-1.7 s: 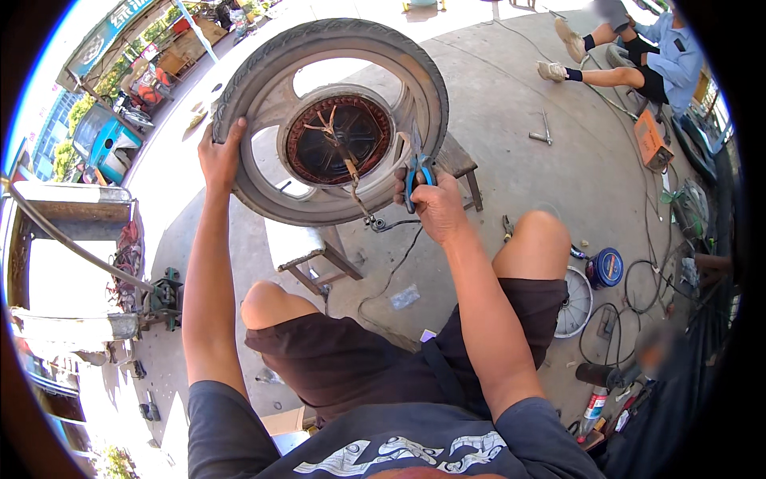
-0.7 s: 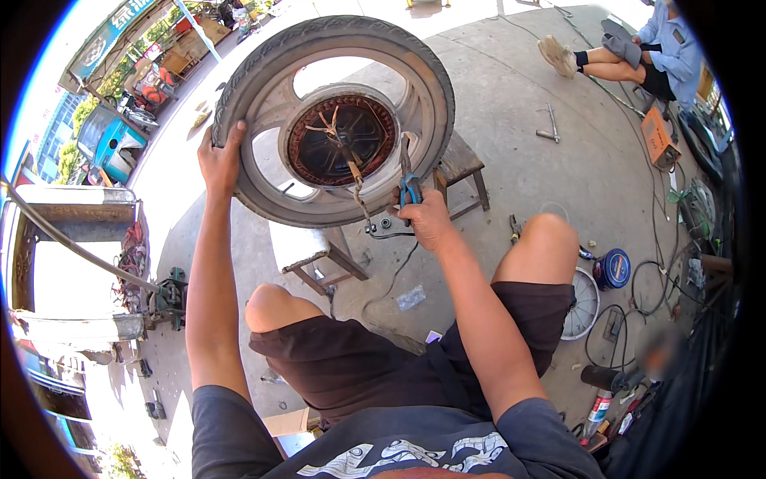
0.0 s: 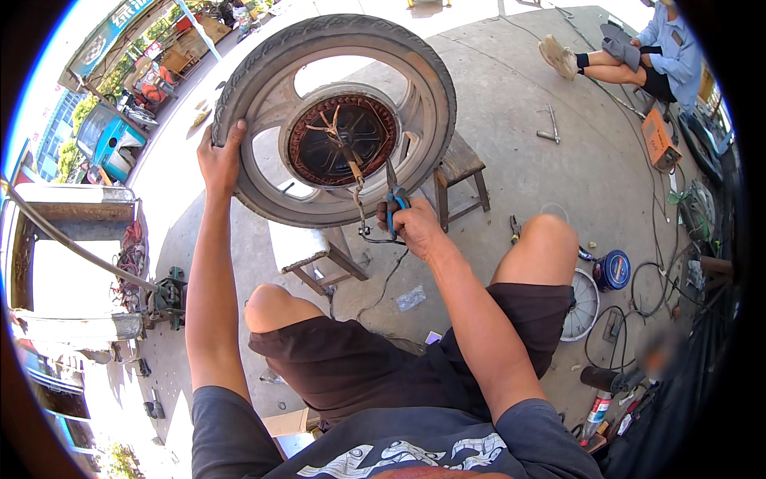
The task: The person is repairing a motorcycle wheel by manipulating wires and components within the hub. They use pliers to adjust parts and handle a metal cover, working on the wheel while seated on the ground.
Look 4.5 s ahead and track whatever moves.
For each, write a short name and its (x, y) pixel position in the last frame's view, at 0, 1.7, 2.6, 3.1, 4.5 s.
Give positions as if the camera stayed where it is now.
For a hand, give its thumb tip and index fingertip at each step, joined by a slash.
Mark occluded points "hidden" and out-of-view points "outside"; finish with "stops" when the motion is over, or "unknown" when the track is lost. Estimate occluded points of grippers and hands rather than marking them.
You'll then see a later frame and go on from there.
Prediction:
blue-handled needle-nose pliers: (394, 195) (398, 196) (439, 239) hidden (423, 261)
right hand: (393, 224)/(387, 209) (394, 223)/(390, 211) (444, 217)/(445, 216) (436, 231)/(442, 232) (424, 261)/(432, 266)

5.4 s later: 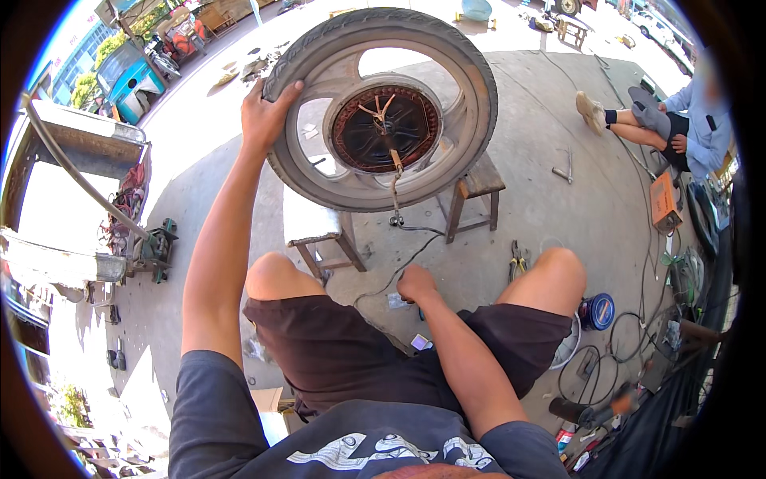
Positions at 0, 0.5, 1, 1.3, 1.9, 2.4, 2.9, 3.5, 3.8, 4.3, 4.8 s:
right hand: (403, 286)/(405, 282) (395, 281)/(399, 280) (393, 279)/(394, 282) (417, 259)/(419, 269) (515, 201)/(504, 207) (548, 178)/(540, 181) (550, 180)/(540, 180) (551, 186)/(543, 191) stops

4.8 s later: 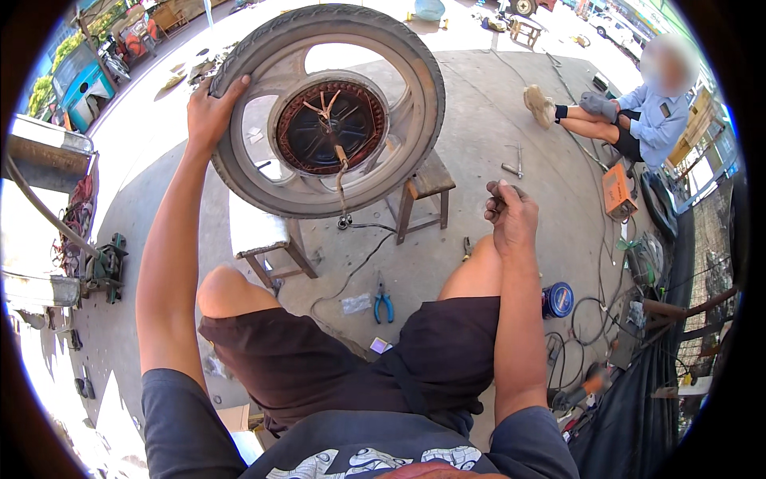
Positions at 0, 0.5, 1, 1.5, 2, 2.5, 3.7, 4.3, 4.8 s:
motorcycle wheel with exposed hub motor: (328, 119) (326, 119) (327, 117) (327, 118) (327, 119) (322, 126) (327, 134) (324, 123) (321, 122)
left hand: (245, 81)/(213, 85) (247, 78)/(226, 83) (249, 78)/(224, 82) (249, 79)/(224, 85) (247, 78)/(222, 77) (238, 86)/(215, 85) (240, 59)/(228, 63) (239, 66)/(225, 67) (234, 83)/(212, 84)
right hand: (503, 181)/(496, 189) (505, 183)/(498, 190) (499, 180)/(491, 187) (480, 176)/(472, 185) (326, 295)/(346, 280) (234, 386)/(241, 379) (250, 434)/(259, 426) (278, 425)/(290, 416) (212, 435)/(225, 427)

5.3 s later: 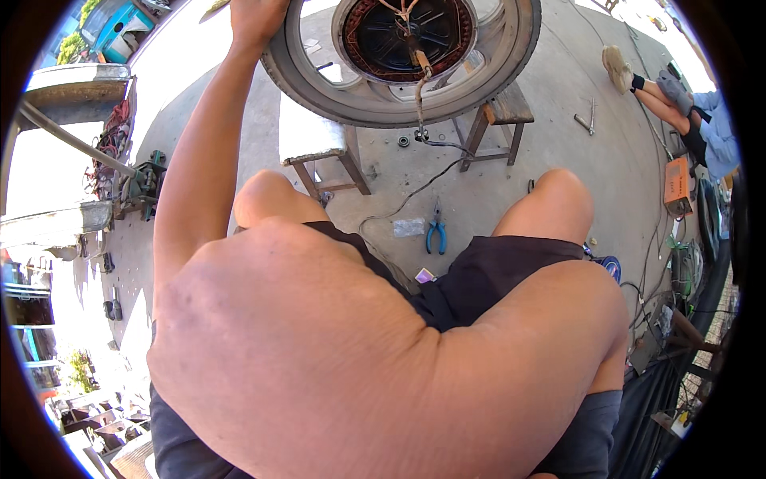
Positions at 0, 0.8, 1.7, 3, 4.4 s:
right hand: (265, 377)/(288, 367) (276, 377)/(304, 366) (307, 365)/(343, 353) (466, 115)/(476, 136) (446, 59)/(449, 50)

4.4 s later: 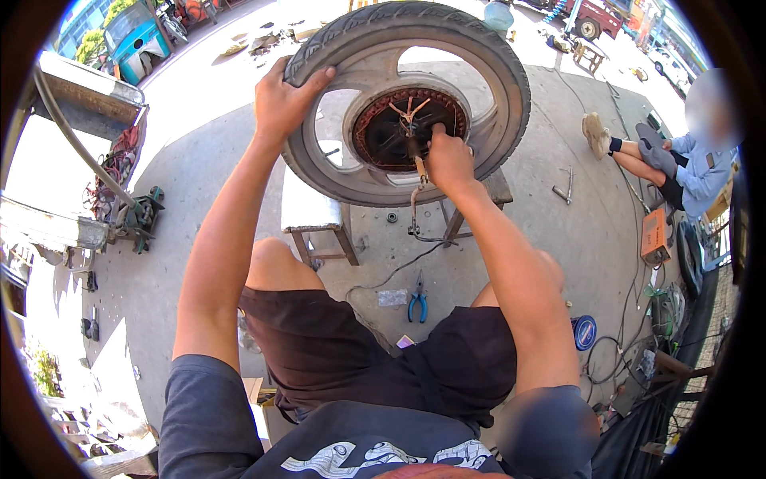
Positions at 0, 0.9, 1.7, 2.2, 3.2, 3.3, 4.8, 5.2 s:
right hand: (435, 147)/(438, 138) (440, 198)/(432, 168) (435, 207)/(431, 185) (436, 210)/(432, 190) (434, 211)/(429, 195) (434, 211)/(430, 195) (480, 171)/(475, 175) (527, 145)/(521, 153)

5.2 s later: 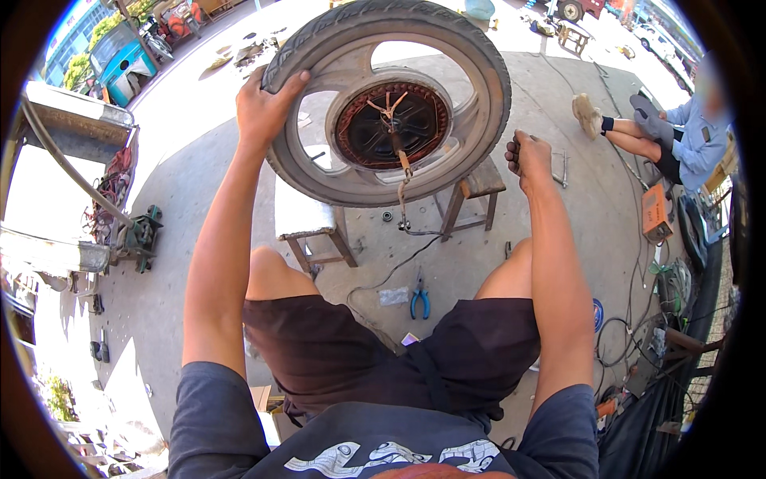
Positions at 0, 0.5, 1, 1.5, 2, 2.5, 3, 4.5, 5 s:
motorcycle wheel with exposed hub motor: (389, 113) (389, 113) (391, 113) (396, 106) (454, 95) (484, 83) stops
left hand: (305, 75)/(274, 71) (301, 78)/(279, 72) (304, 82)/(275, 76) (305, 90)/(269, 78) (404, 62)/(349, 49) (460, 33)/(389, 21) (482, 13)/outside (485, 9)/outside (485, 11)/outside
right hand: (515, 131)/(509, 140) (513, 118)/(499, 125) (499, 127)/(481, 118) (518, 111)/(501, 103) (567, 103)/(542, 94) (538, 104)/(527, 115) (499, 127)/(503, 103) (471, 124)/(476, 91) (474, 116)/(479, 78)

